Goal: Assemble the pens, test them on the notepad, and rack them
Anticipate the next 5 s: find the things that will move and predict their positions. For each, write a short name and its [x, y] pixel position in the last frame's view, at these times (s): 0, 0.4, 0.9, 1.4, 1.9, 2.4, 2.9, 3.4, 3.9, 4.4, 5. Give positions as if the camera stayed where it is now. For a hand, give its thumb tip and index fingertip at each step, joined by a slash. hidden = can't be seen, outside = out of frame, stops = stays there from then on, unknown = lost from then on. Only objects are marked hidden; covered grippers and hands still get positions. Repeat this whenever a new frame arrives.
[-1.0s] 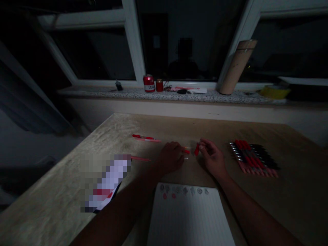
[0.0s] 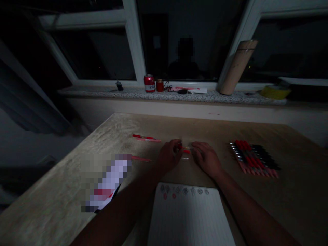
red pen cap: [179, 146] [178, 146] [183, 150] [187, 157] stops
clear pen barrel: [184, 158] [184, 158] [195, 146] [194, 147] [193, 149] [191, 151] stops
left hand: [183, 151]/[181, 143] [181, 151]/[180, 143] [185, 155]/[185, 148] [189, 161]/[190, 156] stops
right hand: [195, 150]/[190, 147] [186, 160]/[181, 157] [195, 150]/[193, 142] [198, 146]/[196, 141] [196, 147]/[195, 144] [195, 149]/[194, 149] [193, 150]/[194, 150] [194, 150]/[194, 148] [196, 149]/[194, 147] [196, 149]/[193, 148] [195, 150]/[195, 149]

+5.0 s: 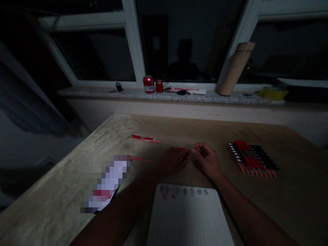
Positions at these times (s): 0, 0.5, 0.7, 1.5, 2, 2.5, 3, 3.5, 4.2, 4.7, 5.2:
red pen cap: [186, 156] [186, 157] [185, 157] [181, 151] [183, 152] [187, 157] [187, 158] [187, 157] [186, 157] [183, 154] [180, 151]
clear pen barrel: [191, 152] [191, 151] [190, 151] [184, 140] [188, 143] [192, 148] [193, 150] [193, 149] [192, 149] [188, 145] [183, 142]
red ink refill: hidden hidden hidden [188, 149] [196, 138] [212, 125] [211, 125] [207, 127] [194, 147] [189, 141] [184, 137]
left hand: [188, 161]/[189, 157] [188, 161]/[190, 156] [188, 161]/[189, 155] [183, 155]/[183, 148] [185, 157]/[185, 151] [189, 162]/[189, 156] [189, 162]/[190, 157] [188, 162]/[190, 156] [188, 161]/[189, 157] [185, 157]/[186, 151] [182, 153]/[182, 149]
right hand: [194, 150]/[194, 150] [194, 150]/[192, 148] [193, 150]/[192, 149] [196, 153]/[193, 152] [200, 147]/[197, 145] [206, 135]/[204, 135] [204, 136]/[203, 136] [200, 139]/[200, 138] [198, 141]/[196, 138] [198, 141]/[196, 138] [186, 153]/[183, 151]

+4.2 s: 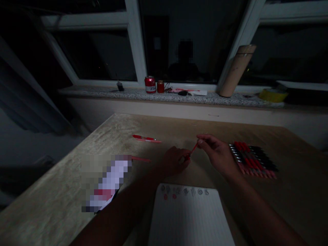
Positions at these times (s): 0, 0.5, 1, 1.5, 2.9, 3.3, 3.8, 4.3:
red pen cap: [187, 157] [184, 154] [181, 151] [183, 153] [186, 156] [185, 156] [186, 154] [190, 155]
clear pen barrel: [193, 150] [189, 145] [184, 142] [187, 143] [191, 149] [190, 148] [190, 148] [194, 147]
red ink refill: [195, 147] [190, 142] [185, 138] [188, 139] [193, 147] [191, 146] [191, 146] [194, 145]
red rubber pen grip: hidden hidden [185, 152] [192, 142] [197, 138] [193, 141] [193, 141] [196, 140]
left hand: [189, 161]/[190, 157] [186, 157]/[187, 151] [183, 153]/[183, 149] [185, 156]/[185, 151] [188, 160]/[188, 156] [187, 159]/[188, 154] [186, 157]/[188, 151] [176, 151]/[176, 147]
right hand: [199, 142]/[197, 138] [200, 141]/[197, 138] [187, 154]/[184, 151] [192, 145]/[192, 140] [197, 142]/[197, 135] [192, 145]/[192, 141] [192, 147]/[192, 147] [195, 145]/[194, 143]

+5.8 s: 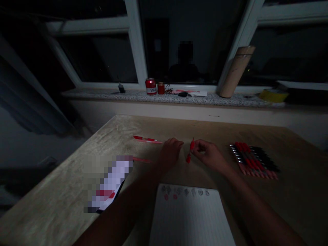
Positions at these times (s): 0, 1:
small silver pen tip: [182, 143] [190, 136]
left hand: [182, 146]/[184, 145] [189, 137]/[191, 135]

